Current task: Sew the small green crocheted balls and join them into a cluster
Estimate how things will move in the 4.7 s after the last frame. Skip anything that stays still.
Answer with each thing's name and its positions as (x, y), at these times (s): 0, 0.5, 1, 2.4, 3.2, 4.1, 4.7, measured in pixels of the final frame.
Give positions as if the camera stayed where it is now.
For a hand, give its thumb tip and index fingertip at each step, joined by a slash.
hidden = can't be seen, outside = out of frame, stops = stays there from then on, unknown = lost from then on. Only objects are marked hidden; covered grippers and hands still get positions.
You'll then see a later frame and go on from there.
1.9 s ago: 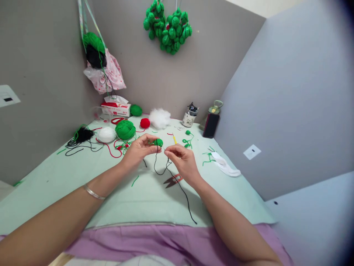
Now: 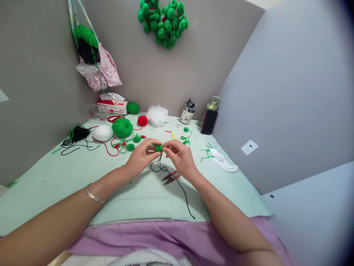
small green crocheted ball: (159, 148) (161, 154) (162, 155) (159, 148) (158, 144) stops
needle threaded with black yarn: (163, 147) (179, 138) (297, 82) (163, 152) (172, 147) (162, 150) (162, 150)
left hand: (162, 153)/(162, 147) (165, 158)/(165, 153) (164, 160)/(167, 154) (162, 148)/(160, 144) (159, 145)/(161, 140) (159, 146)/(157, 139) (158, 147)/(155, 142)
right hand: (163, 149)/(163, 150) (184, 130)/(186, 134) (275, 93)/(283, 81) (164, 153)/(162, 155) (172, 146)/(168, 136) (163, 152)/(163, 155) (163, 151)/(162, 152)

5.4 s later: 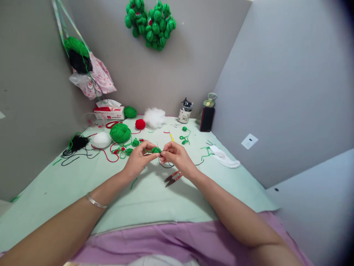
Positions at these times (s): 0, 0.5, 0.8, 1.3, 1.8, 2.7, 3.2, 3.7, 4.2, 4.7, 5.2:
needle threaded with black yarn: (160, 151) (175, 139) (255, 76) (177, 137) (164, 149) (163, 150) stops
left hand: (161, 154)/(156, 151) (163, 158)/(159, 153) (161, 156)/(160, 150) (159, 151)/(160, 144) (159, 152)/(159, 145) (160, 155)/(156, 147) (160, 154)/(157, 146) (160, 154)/(156, 146) stops
right hand: (160, 152)/(165, 152) (175, 136)/(176, 139) (257, 73)/(252, 82) (178, 136)/(178, 138) (168, 149)/(165, 151) (165, 151)/(161, 153) (164, 151)/(162, 153) (164, 152)/(163, 154) (163, 152)/(162, 154) (166, 152)/(163, 155) (163, 153)/(164, 155)

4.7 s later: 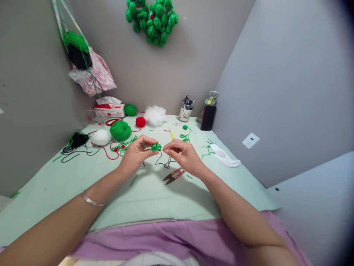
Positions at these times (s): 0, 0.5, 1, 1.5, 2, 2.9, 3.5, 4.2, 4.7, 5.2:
small green crocheted ball: (157, 147) (157, 148) (156, 148) (159, 151) (163, 157) (161, 154) (159, 149) stops
needle threaded with black yarn: (163, 150) (162, 150) (162, 151) (162, 150) (249, 78) (192, 130) (168, 151) stops
left hand: (160, 152)/(155, 144) (160, 152)/(154, 146) (161, 151)/(156, 146) (163, 156)/(161, 149) (165, 160)/(167, 154) (161, 154)/(165, 151) (159, 151)/(162, 144) (160, 151)/(162, 146) stops
right hand: (166, 150)/(164, 153) (163, 151)/(164, 153) (161, 150)/(165, 150) (163, 150)/(164, 153) (244, 84)/(244, 93) unknown

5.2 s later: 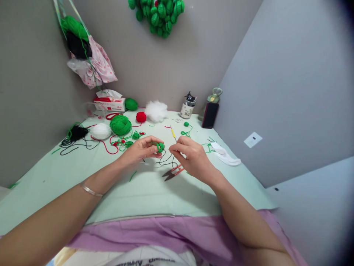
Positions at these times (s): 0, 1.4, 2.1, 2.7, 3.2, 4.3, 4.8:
left hand: (161, 148)/(163, 143) (166, 153)/(167, 147) (164, 151)/(164, 144) (165, 152)/(163, 147) (165, 152)/(163, 147) (164, 149)/(162, 144) (166, 152)/(164, 148)
right hand: (173, 149)/(170, 153) (169, 148)/(171, 151) (174, 149)/(169, 148) (169, 150)/(170, 151) (171, 150)/(169, 149) (167, 148)/(169, 145) (168, 148)/(166, 146)

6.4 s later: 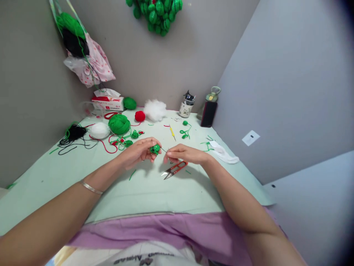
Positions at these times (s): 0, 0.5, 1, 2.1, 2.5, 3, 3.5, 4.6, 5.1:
small green crocheted ball: (155, 149) (161, 158) (160, 146) stops
needle threaded with black yarn: (166, 153) (172, 142) (181, 134) (166, 146) stops
left hand: (160, 143)/(161, 148) (166, 152)/(165, 155) (160, 145)/(163, 141) (157, 146)/(161, 141) (160, 148)/(163, 142) (161, 146)/(164, 140) (161, 147)/(164, 141) (159, 141)/(161, 143) (160, 142)/(161, 143)
right hand: (166, 152)/(167, 162) (174, 130)/(178, 142) (184, 128)/(181, 133) (170, 147)/(166, 149) (169, 148)/(167, 151) (165, 147)/(168, 148) (168, 148)/(167, 147) (163, 150)/(170, 151) (164, 147)/(171, 151)

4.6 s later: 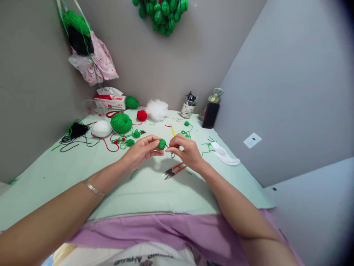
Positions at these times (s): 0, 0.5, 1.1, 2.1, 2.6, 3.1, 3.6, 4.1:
small green crocheted ball: (161, 144) (163, 145) (166, 154) (161, 156) (154, 151) (153, 148) stops
needle threaded with black yarn: (166, 148) (167, 147) (169, 147) (188, 134) (222, 135) (206, 129) (200, 140) (200, 140)
orange thread snips: (176, 171) (176, 171) (176, 171) (176, 171) (176, 171) (176, 171) (173, 170) (178, 151)
left hand: (162, 141)/(163, 143) (163, 142)/(163, 143) (168, 149)/(169, 153) (166, 148)/(165, 160) (161, 143)/(158, 158) (159, 140)/(159, 151) (157, 140)/(160, 145) (157, 144)/(162, 141)
right hand: (165, 150)/(172, 151) (166, 146)/(173, 151) (168, 148)/(169, 149) (185, 129)/(189, 133) (222, 127)/(227, 131) (206, 129)/(207, 128) (179, 172)/(173, 169) (175, 144)/(170, 153)

